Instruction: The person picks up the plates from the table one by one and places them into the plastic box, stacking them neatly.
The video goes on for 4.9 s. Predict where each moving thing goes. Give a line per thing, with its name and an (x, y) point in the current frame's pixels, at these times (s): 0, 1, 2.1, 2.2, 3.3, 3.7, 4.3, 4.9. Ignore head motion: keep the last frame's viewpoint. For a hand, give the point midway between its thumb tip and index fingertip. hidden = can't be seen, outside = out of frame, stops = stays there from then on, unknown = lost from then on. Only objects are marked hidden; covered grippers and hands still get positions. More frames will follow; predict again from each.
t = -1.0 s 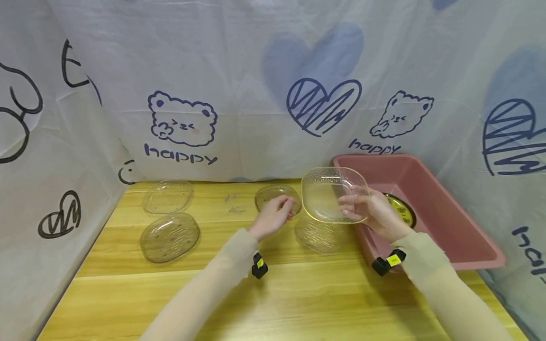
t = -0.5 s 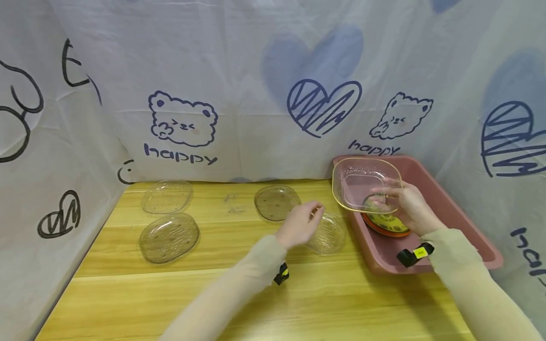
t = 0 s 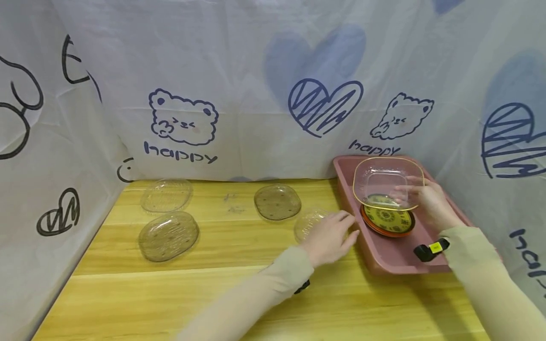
clear plate with gold rim: (388, 184) hidden (394, 205) (394, 205) (391, 207) stops
left hand: (352, 222) (371, 242) (371, 242) (371, 242) (371, 242) (371, 242) (367, 237) (312, 219)

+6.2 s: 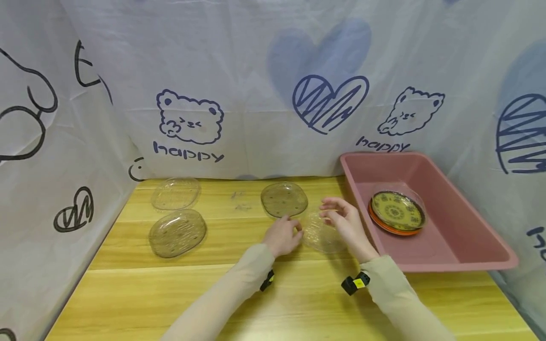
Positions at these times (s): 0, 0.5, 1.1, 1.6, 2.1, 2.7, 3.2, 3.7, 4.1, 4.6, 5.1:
clear textured plate: (324, 231) (312, 236) (288, 243) (282, 245) (283, 246) (282, 250) (289, 234) (293, 221) (295, 217) (295, 219) (293, 221)
left hand: (299, 229) (288, 231) (267, 225) (261, 225) (262, 235) (267, 227) (272, 215) (273, 205) stops
right hand: (319, 204) (313, 207) (308, 213) (306, 216) (305, 217) (308, 218) (311, 214) (311, 207) (310, 206) (305, 214) (304, 216)

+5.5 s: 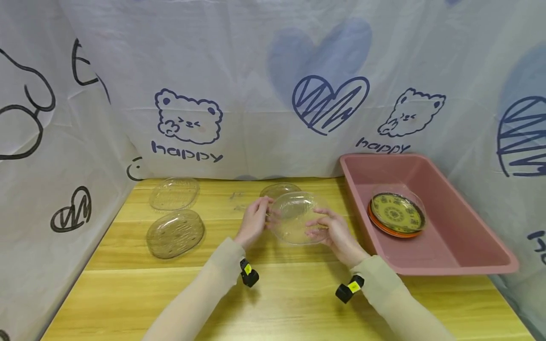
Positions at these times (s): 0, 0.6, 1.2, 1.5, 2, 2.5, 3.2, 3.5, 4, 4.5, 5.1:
clear textured plate: (296, 218) (334, 194) (374, 175) (388, 173) (397, 177) (403, 187) (403, 200) (403, 202) (400, 204) stops
left hand: (270, 198) (290, 195) (330, 203) (347, 211) (367, 228) (372, 233) stops
right hand: (311, 212) (342, 191) (379, 175) (393, 174) (403, 177) (410, 186) (412, 192) (411, 195) (410, 198) unknown

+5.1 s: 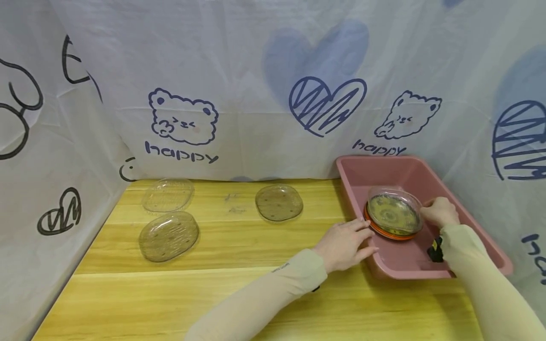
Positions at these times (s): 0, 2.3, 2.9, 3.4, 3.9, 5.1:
left hand: (369, 237) (368, 237) (368, 237) (345, 223) (291, 206) (268, 215)
right hand: (413, 209) (416, 216) (416, 216) (405, 190) (357, 176) (300, 211)

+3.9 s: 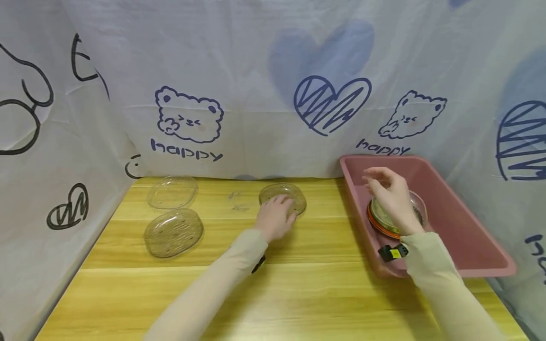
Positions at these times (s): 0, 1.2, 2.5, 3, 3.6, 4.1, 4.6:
smoky brown transparent plate: (282, 198) (282, 201) (273, 221) (274, 222) stops
left hand: (294, 205) (271, 213) (255, 210) stops
right hand: (360, 175) (303, 209) (300, 217) stops

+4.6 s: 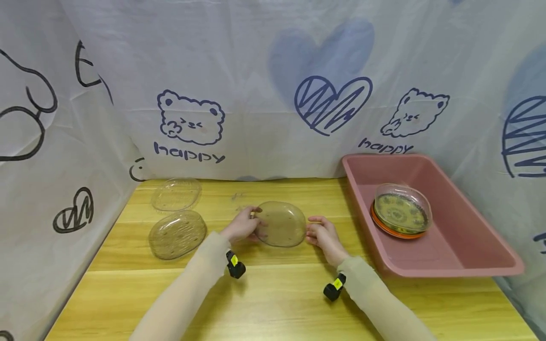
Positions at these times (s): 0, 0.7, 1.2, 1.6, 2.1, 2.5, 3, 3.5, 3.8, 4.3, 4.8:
smoky brown transparent plate: (281, 224) (292, 218) (295, 222) (297, 223) (299, 221) (306, 214) (326, 199) (361, 189) (382, 185) (408, 185) (411, 195)
left hand: (260, 212) (271, 208) (275, 210) (276, 210) (276, 205) (277, 202) (288, 203) (313, 201) (335, 205) (369, 222) (374, 229)
right hand: (305, 220) (310, 209) (307, 212) (307, 215) (311, 214) (318, 207) (337, 193) (369, 186) (391, 183) (414, 184) (421, 192)

